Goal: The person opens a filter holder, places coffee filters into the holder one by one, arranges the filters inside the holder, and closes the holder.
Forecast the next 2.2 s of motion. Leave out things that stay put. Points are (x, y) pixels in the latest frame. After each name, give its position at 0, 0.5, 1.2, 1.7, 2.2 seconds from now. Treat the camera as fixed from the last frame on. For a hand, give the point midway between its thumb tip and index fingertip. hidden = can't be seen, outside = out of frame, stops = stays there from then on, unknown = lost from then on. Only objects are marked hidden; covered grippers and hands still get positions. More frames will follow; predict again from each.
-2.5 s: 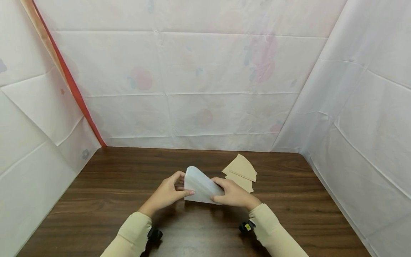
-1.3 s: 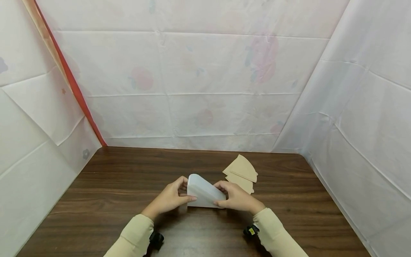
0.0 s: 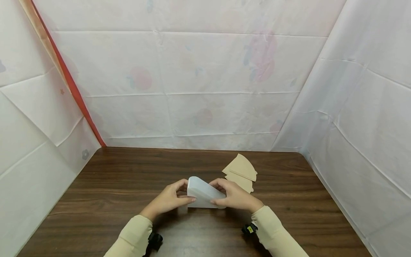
right hand: (203, 196) (197, 191) (187, 186) stops

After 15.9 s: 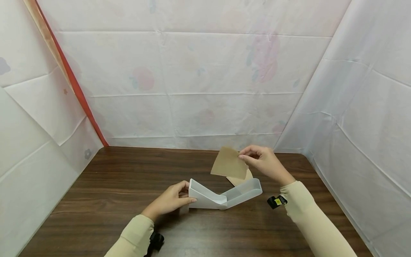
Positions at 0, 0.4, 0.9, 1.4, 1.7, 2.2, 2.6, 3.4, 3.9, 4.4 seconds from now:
brown paper coffee filter: (229, 163) (225, 169) (217, 177) (212, 184) (210, 185) (209, 190) stops
right hand: (235, 158) (229, 162) (220, 170) (215, 178) (213, 180) (209, 185) (207, 188) (207, 191) (206, 189) (209, 183)

